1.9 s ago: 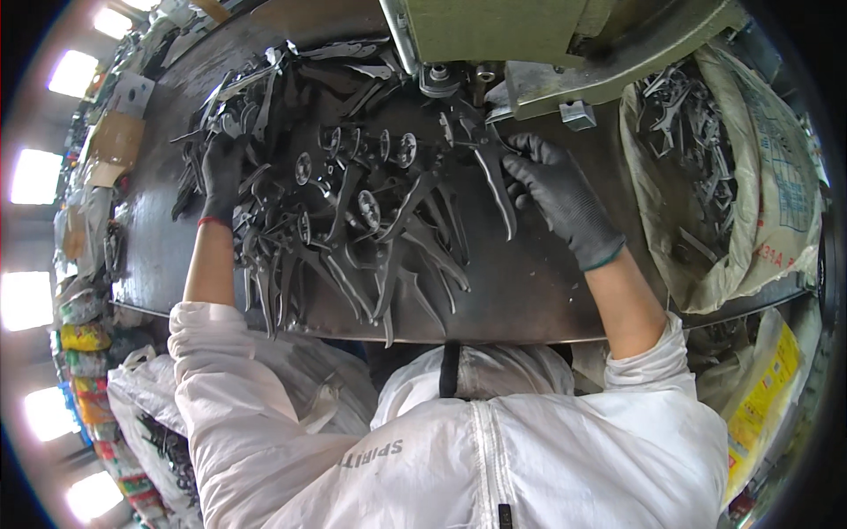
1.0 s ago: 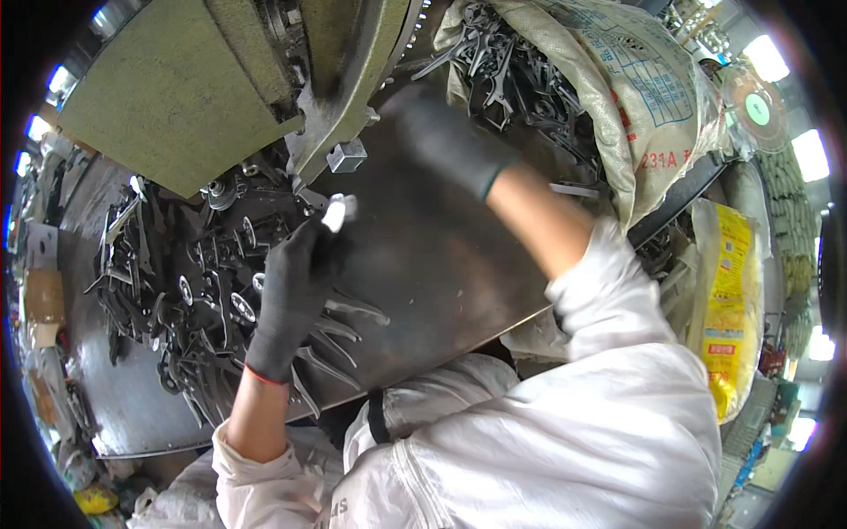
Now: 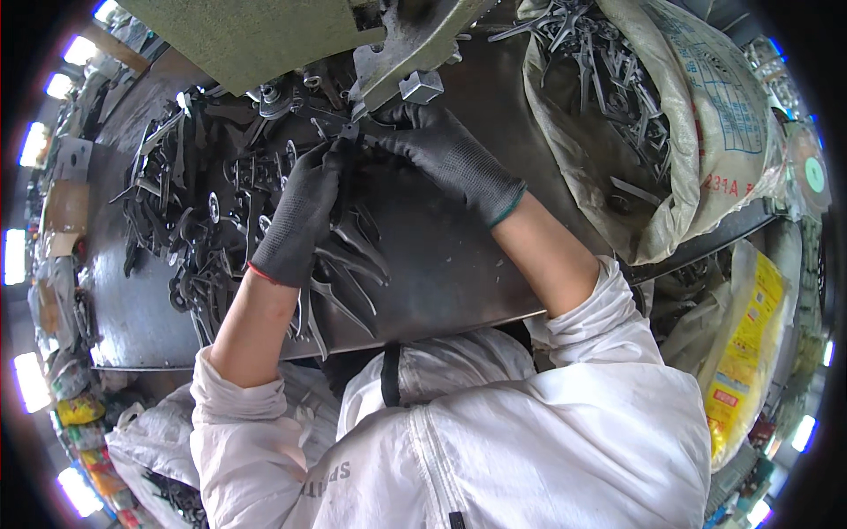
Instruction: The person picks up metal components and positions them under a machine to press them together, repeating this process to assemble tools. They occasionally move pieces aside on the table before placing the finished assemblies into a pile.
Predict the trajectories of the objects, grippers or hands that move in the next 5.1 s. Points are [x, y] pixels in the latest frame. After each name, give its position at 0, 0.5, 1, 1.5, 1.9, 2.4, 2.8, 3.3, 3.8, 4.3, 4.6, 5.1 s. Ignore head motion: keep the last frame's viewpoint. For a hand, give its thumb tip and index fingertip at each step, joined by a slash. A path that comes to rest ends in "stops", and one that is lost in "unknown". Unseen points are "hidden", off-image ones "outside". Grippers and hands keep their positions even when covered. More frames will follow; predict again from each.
large bunch of locking pliers: [258, 231] [258, 231] [258, 231] [258, 231] [258, 231] [252, 243] [223, 230] [202, 220] [183, 240] [162, 253] [151, 256] [142, 257]
steel pliers handle: [341, 152] [355, 163] [361, 185] [391, 192] [374, 193] hidden hidden hidden hidden hidden hidden hidden
locking pliers body with round pad: [360, 124] [367, 140] [353, 136] [367, 143] [359, 140] [306, 168] hidden hidden hidden hidden hidden hidden
left hand: [343, 143]/[361, 151] [361, 169]/[368, 167] [311, 245]/[324, 210] [197, 323]/[203, 302] [253, 329]/[257, 313] [262, 274]/[256, 267] [235, 260]/[236, 246] [216, 233]/[223, 216] [192, 258]/[196, 228] [186, 272]/[181, 232] [179, 275]/[175, 238] [162, 283]/[155, 239]
right hand: [367, 133]/[371, 137] [375, 146]/[377, 145] [377, 142]/[376, 138] [387, 153]/[387, 151] [386, 158]/[384, 153] [296, 239]/[317, 176] [274, 203]/[266, 198] [260, 189]/[249, 204] [250, 199]/[244, 209] [222, 229]/[219, 220] [210, 230]/[204, 209] [202, 225]/[203, 209]

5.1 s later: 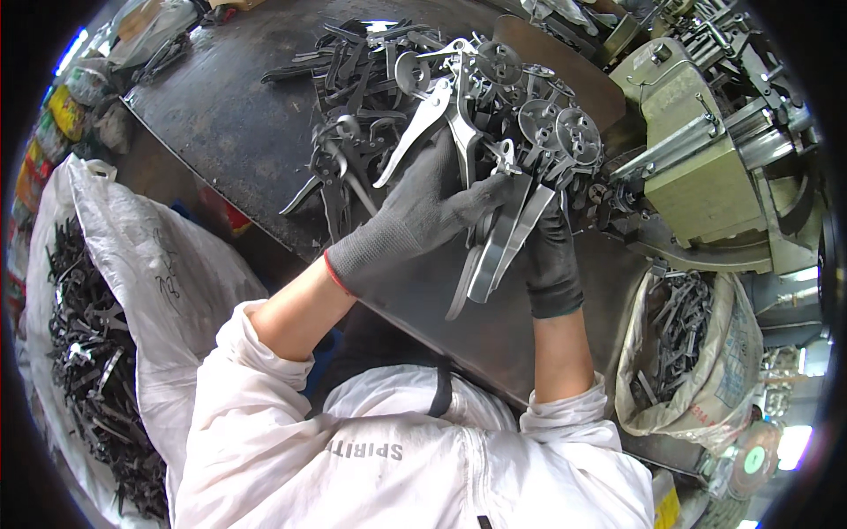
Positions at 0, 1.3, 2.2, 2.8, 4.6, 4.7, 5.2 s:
small bunch of locking pliers: [333, 165] hidden [383, 161] [228, 49] hidden hidden hidden
left hand: [505, 181]/[488, 135] [81, 423]/[73, 381] [377, 175]/[375, 161] [194, 113]/[193, 98] [431, 121]/[432, 102] [453, 123]/[452, 105] [557, 219]/[550, 222]
right hand: [554, 198]/[515, 169] [374, 143]/[350, 91] [386, 196]/[419, 165] [208, 75]/[229, 21] [676, 297]/[694, 295] [675, 295]/[696, 295] [650, 304]/[654, 296]

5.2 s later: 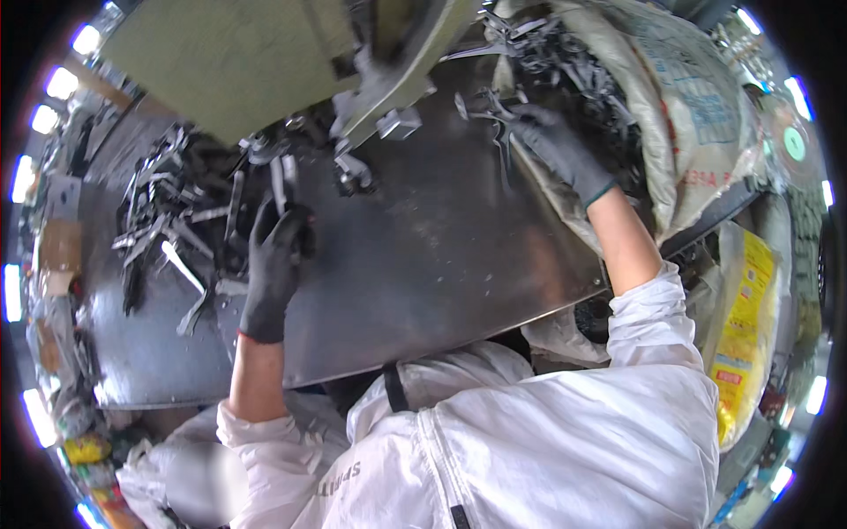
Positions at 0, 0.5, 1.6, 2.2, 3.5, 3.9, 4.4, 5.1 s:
steel pliers handle: [283, 192] [327, 195] [348, 232] [340, 318] stops
locking pliers body with round pad: [510, 119] [354, 161] [340, 179] [323, 295] stops
steel pliers handle: hidden [251, 255] [271, 250] [344, 210] [332, 191] stops
locking pliers body with round pad: [492, 116] [475, 131] [475, 131] [475, 131] [336, 175] [334, 172] stops
left hand: [295, 203]/[305, 202] [325, 196]/[346, 195] [263, 252]/[267, 227] [369, 234]/[358, 221] [336, 184]/[355, 193] [330, 184]/[349, 193] [330, 183]/[349, 192] [325, 178]/[349, 189]
right hand: [519, 123]/[519, 107] [370, 163]/[364, 165] [371, 193]/[367, 189] [435, 182]/[430, 145] [373, 183]/[359, 168] [364, 182]/[352, 166] [355, 178]/[347, 169] [359, 181]/[355, 167]

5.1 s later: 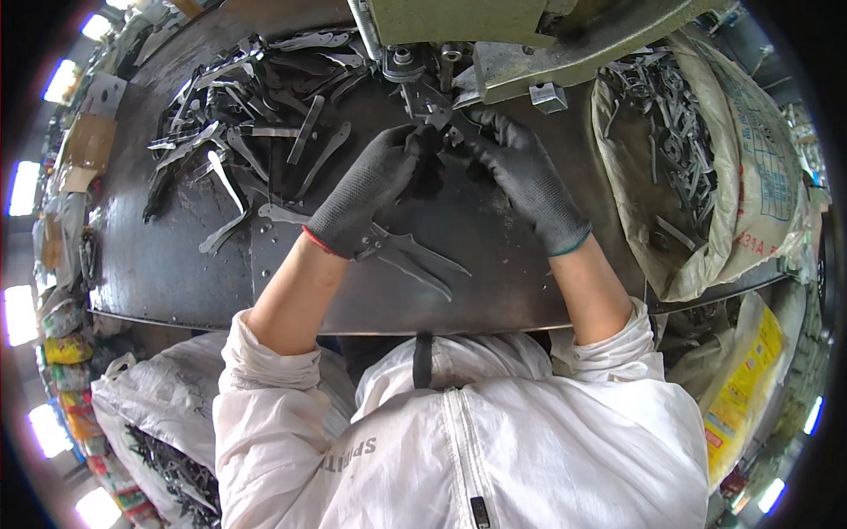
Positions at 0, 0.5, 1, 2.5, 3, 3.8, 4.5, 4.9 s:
steel pliers handle: [430, 136] [420, 169] [424, 186] hidden [415, 258] stops
locking pliers body with round pad: [446, 116] [453, 127] [451, 126] [438, 121] [387, 223] stops
steel pliers handle: [326, 156] [324, 154] [324, 152] [429, 155] [410, 160] [426, 153] [435, 173] [442, 184]
steel pliers handle: [306, 128] [306, 128] [306, 128] [306, 128] [306, 128] [306, 128] [308, 123] [360, 154]
left hand: [433, 125]/[446, 145] [379, 137]/[372, 130] [343, 151]/[328, 136] [423, 171]/[433, 166] [408, 160]/[416, 182] [412, 143]/[409, 136] [312, 117]/[322, 116] [350, 162]/[363, 150]
right hand: [465, 139]/[460, 124] [467, 154]/[462, 139] [472, 155]/[463, 144] [467, 158]/[462, 138] [552, 87]/[547, 72] [458, 137]/[454, 139] [469, 142]/[465, 144] [463, 150]/[458, 153]

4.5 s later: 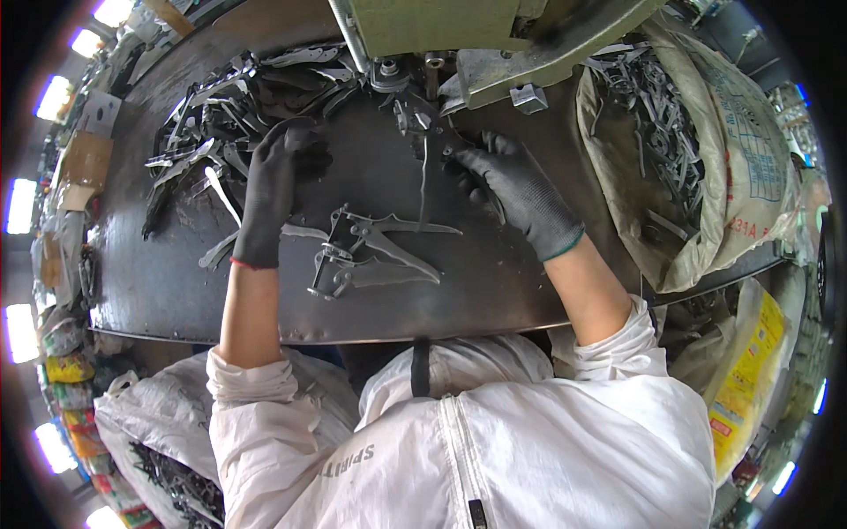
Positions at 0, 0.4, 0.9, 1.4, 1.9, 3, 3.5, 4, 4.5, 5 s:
steel pliers handle: [425, 179] [431, 190] [424, 205] [416, 221] [416, 221] [416, 221] [416, 221] hidden hidden hidden
locking pliers body with round pad: [429, 124] [434, 136] [417, 167] [399, 202] [399, 202] [399, 202] [399, 202] hidden hidden hidden
steel pliers handle: [302, 136] [350, 165] [484, 137] [401, 152] [414, 141] [415, 184] [438, 188] hidden hidden hidden
locking pliers body with round pad: hidden hidden hidden [595, 84] [436, 115] [430, 126] [432, 136] hidden hidden hidden
steel pliers handle: [299, 231] [299, 231] [299, 231] [299, 231] [299, 231] [248, 238] [319, 177] [401, 166] [376, 175] [421, 146]
locking pliers body with round pad: hidden hidden hidden [602, 59] [542, 99] stops
left hand: [305, 131]/[315, 129] [343, 172]/[355, 160] [475, 149]/[481, 154] [402, 154]/[409, 164] [415, 139]/[425, 142] [276, 222]/[281, 223] [316, 202]/[307, 159] [410, 186]/[406, 187] [387, 195]/[387, 193] [414, 142]/[427, 150]
right hand: [456, 147]/[452, 149] [451, 156]/[447, 159] [488, 136]/[482, 139] [594, 105]/[586, 88] [472, 128]/[459, 128] [459, 154]/[453, 148] [460, 164]/[454, 156] [634, 129]/[642, 109] [629, 111]/[645, 98] [479, 122]/[468, 127]

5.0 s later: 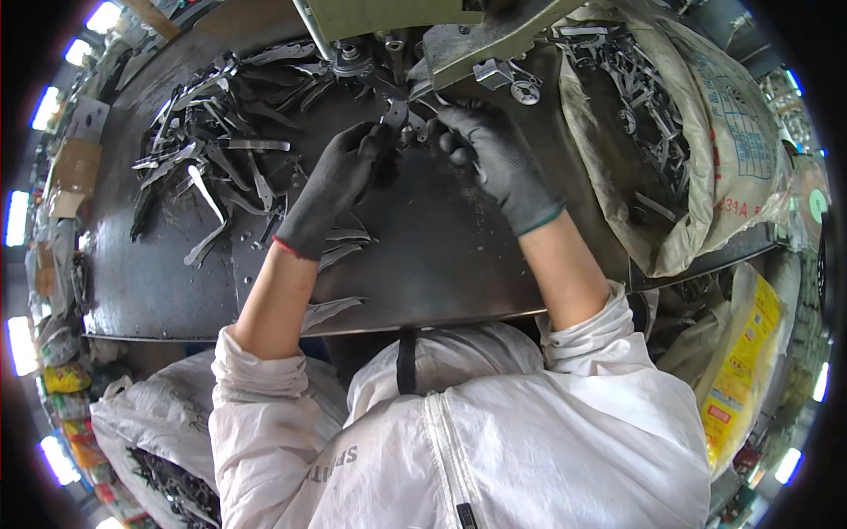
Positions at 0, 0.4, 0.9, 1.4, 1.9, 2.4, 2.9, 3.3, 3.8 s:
steel pliers handle: [389, 130] [384, 131] [383, 163] [411, 175] [351, 242] hidden hidden hidden hidden
locking pliers body with round pad: [417, 98] [408, 110] [410, 120] [406, 118] [361, 210] stops
steel pliers handle: [258, 144] [258, 144] [256, 145] [231, 126] [389, 131] [370, 136] [381, 125] [383, 131] [389, 139]
locking pliers body with round pad: [516, 82] [516, 82] [516, 82] [516, 82] [516, 82] [505, 92] [416, 97] [404, 106] [401, 117]
left hand: [385, 128]/[400, 136] [387, 121]/[402, 134] [258, 149]/[257, 139] [257, 136]/[261, 116] [386, 150]/[395, 158] [366, 145]/[379, 153] [382, 122]/[396, 133] [393, 121]/[403, 136] [391, 141]/[401, 149]
right hand: [449, 104]/[439, 110] [421, 120]/[416, 119] [424, 133]/[424, 132] [435, 143]/[433, 144] [428, 110]/[428, 101] [481, 87]/[480, 77] [438, 131]/[435, 121] [433, 133]/[427, 114] [424, 142]/[423, 125]

